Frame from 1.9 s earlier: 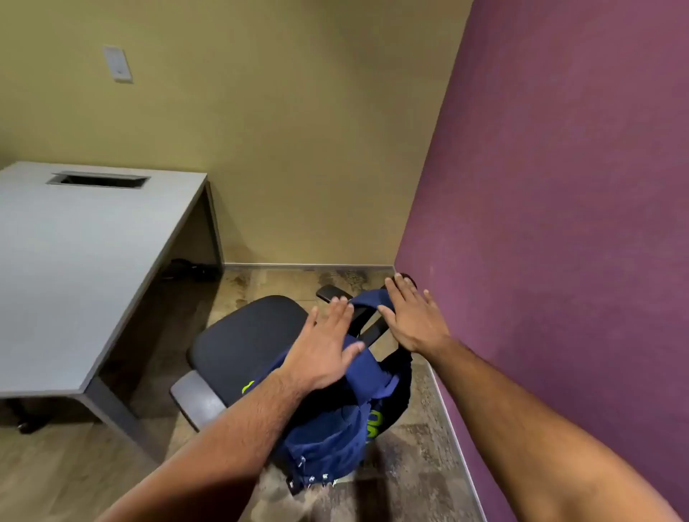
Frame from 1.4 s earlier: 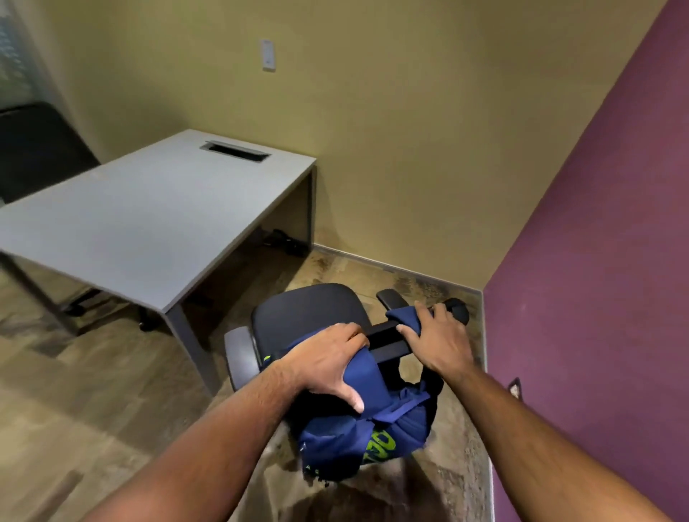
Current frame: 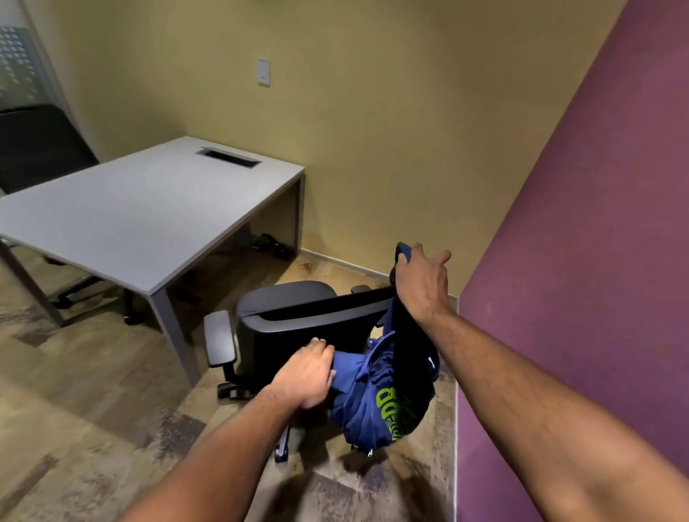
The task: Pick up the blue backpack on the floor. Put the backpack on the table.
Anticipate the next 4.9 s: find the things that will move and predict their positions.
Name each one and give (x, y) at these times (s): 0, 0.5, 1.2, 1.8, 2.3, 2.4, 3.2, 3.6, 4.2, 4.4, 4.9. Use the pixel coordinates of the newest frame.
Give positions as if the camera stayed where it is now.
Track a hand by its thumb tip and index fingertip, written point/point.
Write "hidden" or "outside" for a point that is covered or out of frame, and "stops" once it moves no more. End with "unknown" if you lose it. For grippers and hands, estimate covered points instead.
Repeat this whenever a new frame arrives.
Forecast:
blue backpack with green lettering: (385, 387) (381, 407) (357, 489) (391, 447) (452, 401) (464, 391) (495, 302) (476, 262) (441, 226) (429, 218) (401, 196)
left hand: (334, 367)/(327, 346) (361, 383)/(361, 369) (366, 407)/(382, 404) (388, 375)/(393, 374) (447, 333)/(442, 329) (455, 324)/(450, 320) (469, 260)/(467, 260) (457, 231)/(450, 230) (417, 201)/(415, 202) (406, 193)/(404, 194) (379, 177)/(378, 176)
right hand: (407, 258)/(418, 253) (457, 266)/(468, 271) (420, 456)/(420, 424) (465, 412)/(453, 407) (510, 362)/(501, 360) (516, 351)/(508, 349) (529, 273)/(520, 272) (497, 236)/(493, 238) (455, 200)/(448, 203) (437, 192)/(433, 196) (405, 169)/(400, 173)

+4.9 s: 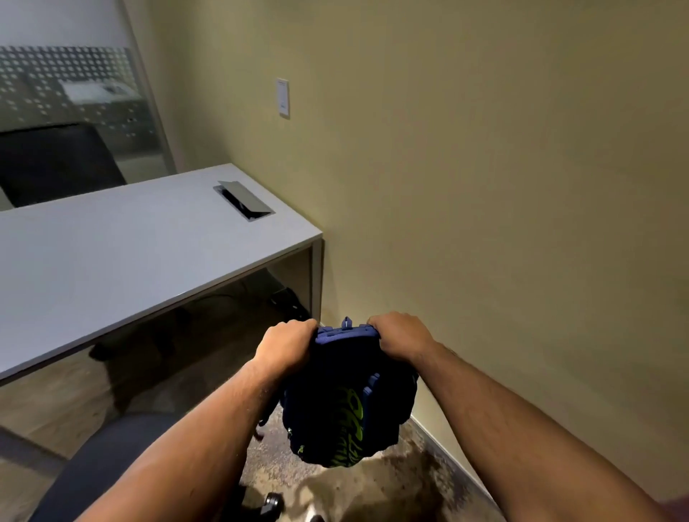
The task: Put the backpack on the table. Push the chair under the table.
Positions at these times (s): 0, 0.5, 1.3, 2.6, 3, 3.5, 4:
blue backpack with green lettering: (347, 398) (318, 329) (291, 201) (282, 186) (276, 184) (280, 180) (274, 176)
left hand: (313, 339)/(315, 334) (284, 262)/(283, 257) (249, 116)/(258, 115) (267, 109)/(274, 102) (260, 115)/(264, 95) (268, 122)/(265, 108) (280, 134)/(273, 119)
right hand: (387, 334)/(375, 336) (338, 258)/(332, 261) (297, 113)/(302, 117) (291, 117)/(299, 117) (284, 118)/(295, 105) (288, 127)/(300, 112) (304, 141)/(315, 125)

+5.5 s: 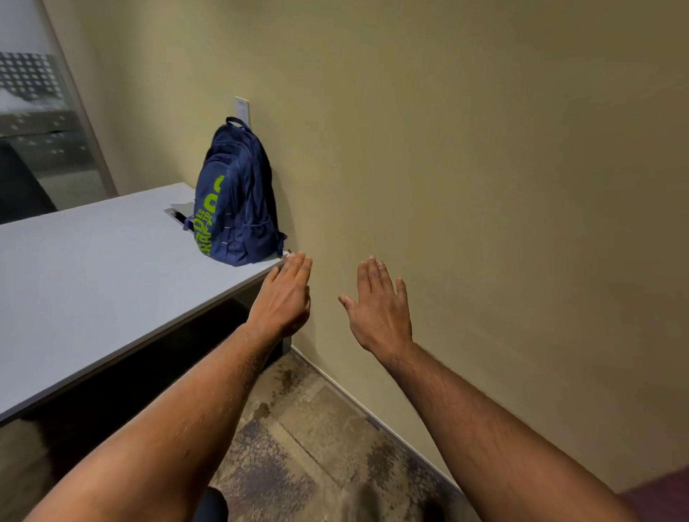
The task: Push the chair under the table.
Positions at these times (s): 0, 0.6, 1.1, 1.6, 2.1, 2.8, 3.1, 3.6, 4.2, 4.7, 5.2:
black office chair with armrests: (211, 506) (211, 506) (211, 506) (211, 506) (211, 506) (211, 506) hidden hidden outside outside outside
left hand: (302, 285)/(305, 252) (284, 384)/(288, 337) outside/(217, 484) outside unknown
right hand: (345, 292)/(367, 262) (333, 403)/(370, 354) outside outside unknown

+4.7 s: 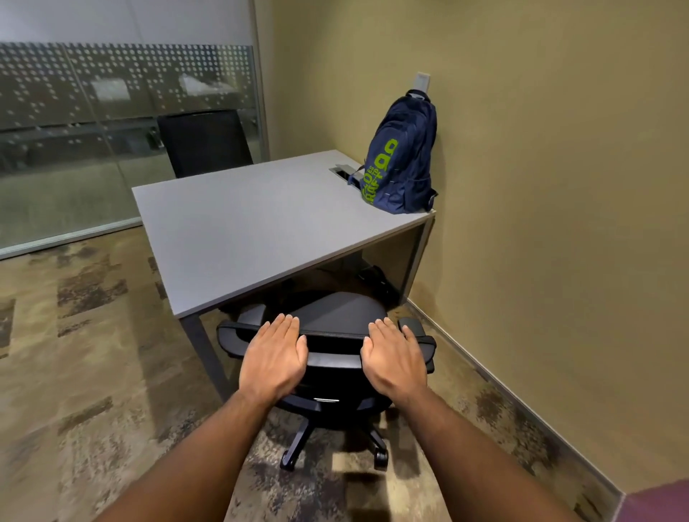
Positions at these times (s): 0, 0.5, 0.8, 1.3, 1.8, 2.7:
black office chair with armrests: (332, 364) (345, 305) (345, 282) (347, 248) (353, 238) (353, 238)
left hand: (302, 335)/(294, 318) (320, 280)/(309, 278) (322, 257)/(310, 257) (324, 227)/(309, 227) (328, 219)/(313, 222) (331, 218)/(317, 220)
right hand: (369, 337)/(371, 323) (373, 271)/(372, 262) (368, 246)/(365, 243) (362, 214)/(355, 215) (361, 205)/(354, 208) (361, 207)/(357, 217)

